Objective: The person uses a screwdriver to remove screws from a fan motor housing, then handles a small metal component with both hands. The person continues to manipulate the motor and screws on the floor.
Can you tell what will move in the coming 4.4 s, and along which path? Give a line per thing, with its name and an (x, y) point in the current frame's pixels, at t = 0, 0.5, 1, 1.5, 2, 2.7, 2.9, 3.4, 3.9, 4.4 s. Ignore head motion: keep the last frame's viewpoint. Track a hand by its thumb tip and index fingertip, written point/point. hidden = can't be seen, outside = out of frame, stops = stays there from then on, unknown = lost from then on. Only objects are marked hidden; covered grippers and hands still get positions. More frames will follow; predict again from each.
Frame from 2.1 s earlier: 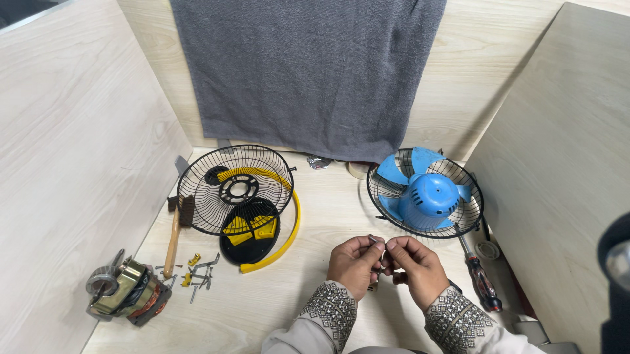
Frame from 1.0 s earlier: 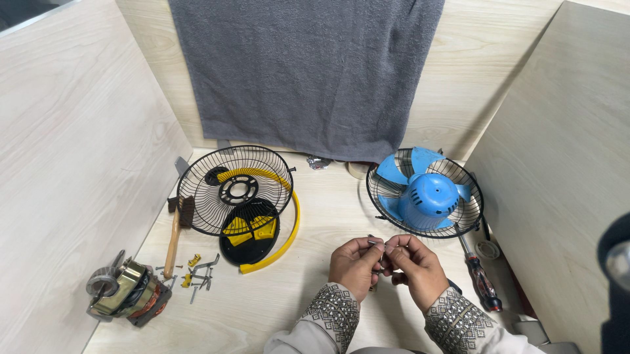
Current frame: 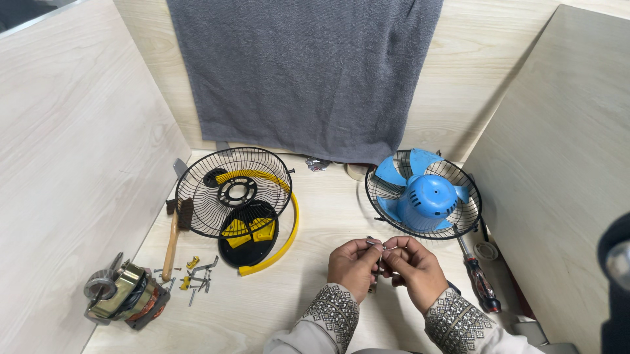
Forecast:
small metal screw: (386, 250) (386, 247) (389, 246) (384, 250) (384, 251) (382, 251) (382, 252) (383, 251) (405, 264) (428, 290)
left hand: (380, 246)/(382, 248) (381, 245)/(381, 249) (382, 245)/(381, 249) (382, 245)/(382, 250) (380, 246)/(380, 249) (379, 245)/(379, 248) (380, 245)/(379, 249) (381, 246)/(380, 247) (383, 257)/(378, 248) (383, 279)/(374, 247)
right hand: (390, 252)/(386, 251) (391, 252)/(387, 250) (389, 253)/(389, 248) (393, 249)/(387, 252) (389, 251)/(386, 251) (386, 255)/(384, 252) (385, 255)/(384, 253) (392, 250)/(384, 252) (410, 264)/(408, 265) (432, 299)/(433, 298)

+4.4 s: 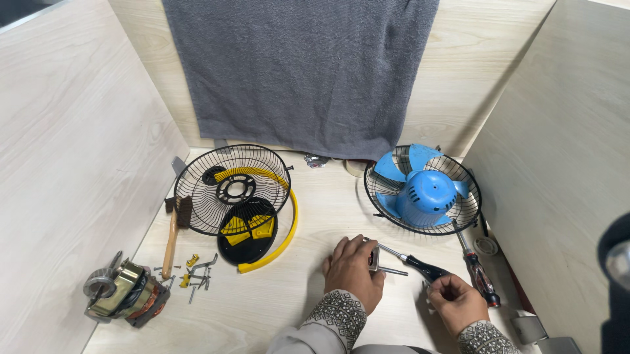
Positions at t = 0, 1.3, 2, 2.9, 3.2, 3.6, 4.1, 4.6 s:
black-handled screwdriver: (409, 261) (409, 261) (408, 257) (433, 243) (415, 242) (409, 248) (409, 255) (408, 260)
small metal screw: (426, 285) (427, 271) (432, 279) stops
left hand: (380, 275)/(371, 242) (372, 289)/(366, 237) (373, 286)/(361, 230) (385, 277)/(361, 238) (384, 279)/(359, 238) (374, 270)/(359, 230) (374, 280)/(354, 237) (373, 300)/(354, 252)
right hand: (430, 294)/(431, 293) (430, 285)/(434, 282) (438, 278)/(436, 254) (446, 274)/(444, 268) (415, 274)/(416, 275) (406, 281)/(410, 284) (406, 286)/(407, 289) (404, 290)/(406, 292)

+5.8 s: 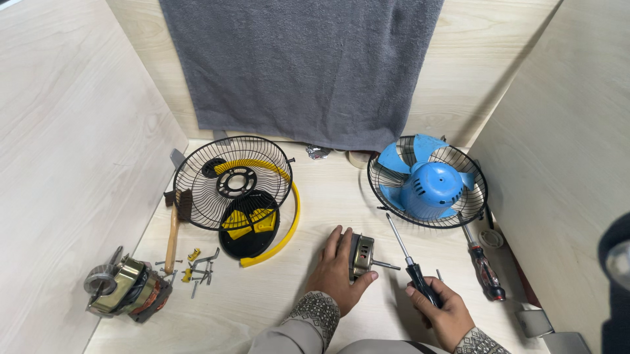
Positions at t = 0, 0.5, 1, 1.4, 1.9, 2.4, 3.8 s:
right hand: (409, 293)/(411, 291) (419, 290)/(416, 283) (432, 278)/(427, 271) (427, 284)/(425, 265) (433, 264)/(432, 284) (431, 264)/(429, 281) (424, 285)/(424, 260)

